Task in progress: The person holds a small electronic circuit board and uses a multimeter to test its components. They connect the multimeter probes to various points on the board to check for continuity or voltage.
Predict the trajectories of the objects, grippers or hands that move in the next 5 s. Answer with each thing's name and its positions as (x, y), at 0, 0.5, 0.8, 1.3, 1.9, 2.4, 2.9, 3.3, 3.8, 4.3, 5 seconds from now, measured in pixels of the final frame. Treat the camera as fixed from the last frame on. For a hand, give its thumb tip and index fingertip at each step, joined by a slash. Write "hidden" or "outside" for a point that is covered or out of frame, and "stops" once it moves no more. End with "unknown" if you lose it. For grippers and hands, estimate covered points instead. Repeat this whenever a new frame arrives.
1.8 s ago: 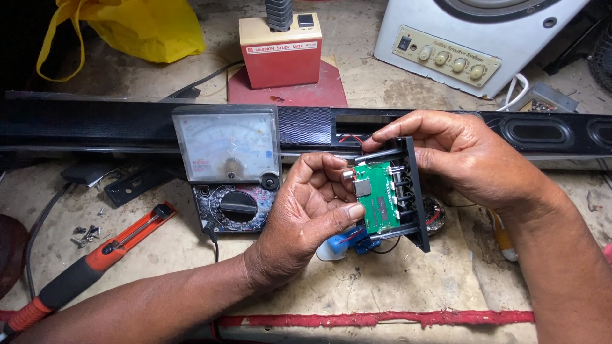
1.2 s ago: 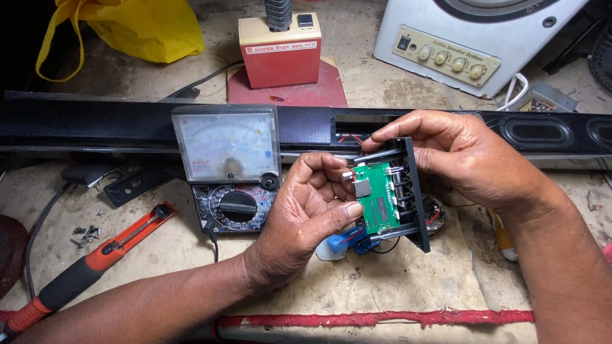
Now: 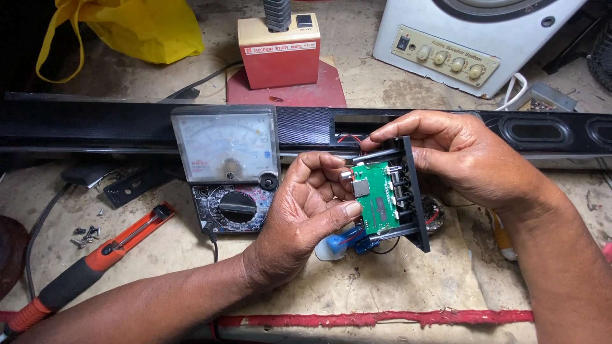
green circuit board with black panel: (384, 196) (385, 197) (388, 199) (393, 200) (396, 204) (415, 199) (434, 232) (399, 253) (363, 237) (333, 219) (336, 237)
thin red battery wire: hidden hidden hidden (370, 250) (370, 250) (370, 250) (370, 250) (370, 250) (370, 250) (394, 250) (390, 287)
left hand: (354, 210)/(339, 170) (348, 200)/(341, 170) (351, 196)/(346, 177) (353, 198)/(348, 183) (349, 202)/(352, 181) (359, 212)/(366, 195) (357, 240)/(370, 219) (359, 268)/(368, 188) (351, 267)/(354, 196) (325, 247)/(307, 211) (347, 266)/(311, 229)
right hand: (401, 159)/(375, 140) (400, 158)/(374, 142) (407, 162)/(373, 145) (404, 157)/(373, 147) (427, 163)/(383, 143) (451, 156)/(399, 143) (482, 188)/(421, 153) (426, 228)/(367, 185) (414, 207)/(387, 171) (408, 239)/(397, 219) (392, 338)/(380, 330)

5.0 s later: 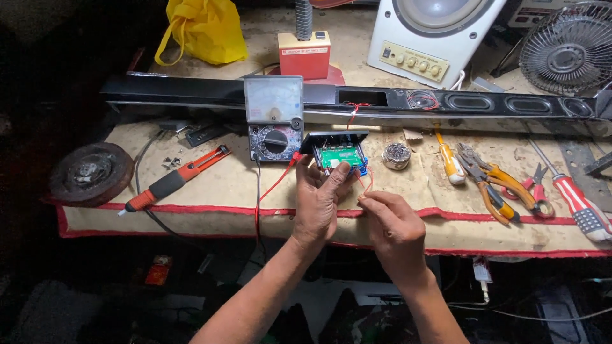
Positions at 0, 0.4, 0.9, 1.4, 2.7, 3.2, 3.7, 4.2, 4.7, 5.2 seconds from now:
green circuit board with black panel: (337, 153) (344, 169) (333, 184) (326, 201) (330, 212) stops
thin red battery wire: (370, 183) (371, 184) (371, 194) (369, 198) (372, 197) (372, 197) (376, 198) stops
left hand: (343, 167)/(321, 153) (350, 187)/(325, 169) (335, 199)/(313, 175) (322, 219)/(296, 185) (369, 224)/(374, 208) (370, 219)/(369, 204) (370, 219)/(368, 200) (368, 219)/(367, 201) (368, 219)/(364, 196) (372, 220)/(363, 201)
right hand: (370, 206)/(362, 199) (371, 206)/(359, 201) (368, 214)/(362, 210) (364, 216)/(362, 214) (371, 216)/(376, 211) (380, 222)/(378, 222) (381, 219)/(377, 219) (382, 217)/(377, 217) (374, 216)/(375, 216) (378, 216)/(383, 215)

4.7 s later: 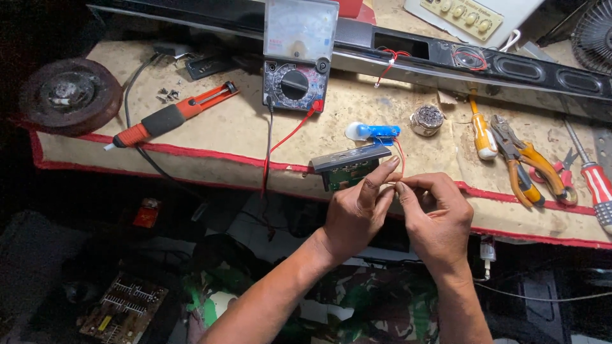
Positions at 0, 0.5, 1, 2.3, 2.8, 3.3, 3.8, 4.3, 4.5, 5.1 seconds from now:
left hand: (391, 186)/(396, 159) (395, 187)/(391, 165) (396, 186)/(391, 163) (397, 188)/(394, 164) (398, 183)/(393, 167) (396, 182)/(391, 163) (395, 184)/(386, 173) stops
right hand: (398, 184)/(400, 183) (400, 184)/(405, 184) (424, 185)/(411, 186) (408, 187)/(412, 188) (417, 187)/(418, 179) (422, 196)/(403, 181) (406, 184)/(408, 182) (422, 180)/(420, 174) (418, 186)/(414, 177) (404, 185)/(409, 184)

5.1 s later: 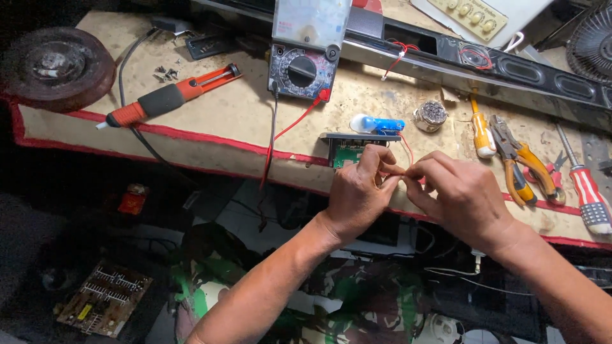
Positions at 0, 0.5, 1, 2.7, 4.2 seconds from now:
blue battery pack: (381, 125) (381, 125) (381, 124) (416, 127) (416, 127)
thin red battery wire: (411, 158) (408, 165) (437, 158) stops
left hand: (397, 177)/(390, 164) (396, 188)/(393, 183) (357, 149)/(355, 127) (276, 187)/(259, 172) (268, 243)/(273, 246)
right hand: (407, 177)/(413, 177) (413, 172)/(410, 166) (396, 128)/(394, 118) unknown

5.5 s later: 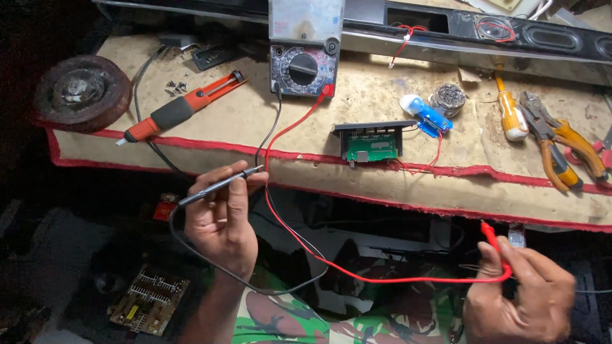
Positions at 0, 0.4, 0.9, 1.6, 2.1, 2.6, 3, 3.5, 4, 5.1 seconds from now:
red multimeter probe: (493, 243) (493, 215) (454, 157) (445, 161) (438, 162) (440, 162) (439, 162) (431, 165) stops
black multimeter probe: (220, 184) (284, 182) (319, 157) (317, 158) (329, 161) (325, 163) (326, 163) stops
left hand: (239, 184)/(232, 175) (296, 182)/(294, 171) (336, 157)/(336, 150) (334, 160)/(331, 153) (347, 164)/(345, 154) (341, 165)/(340, 157) (343, 165)/(341, 158) (346, 165)/(343, 160) (347, 165)/(342, 159) (352, 167)/(343, 161)
right hand: (491, 236)/(506, 240) (514, 234)/(522, 232) (472, 164)/(472, 157) (460, 166)/(455, 160) (450, 169)/(445, 161) (453, 167)/(447, 162) (452, 168)/(446, 162) (442, 170)/(438, 166) (435, 164)/(436, 162) (425, 163)/(428, 163)

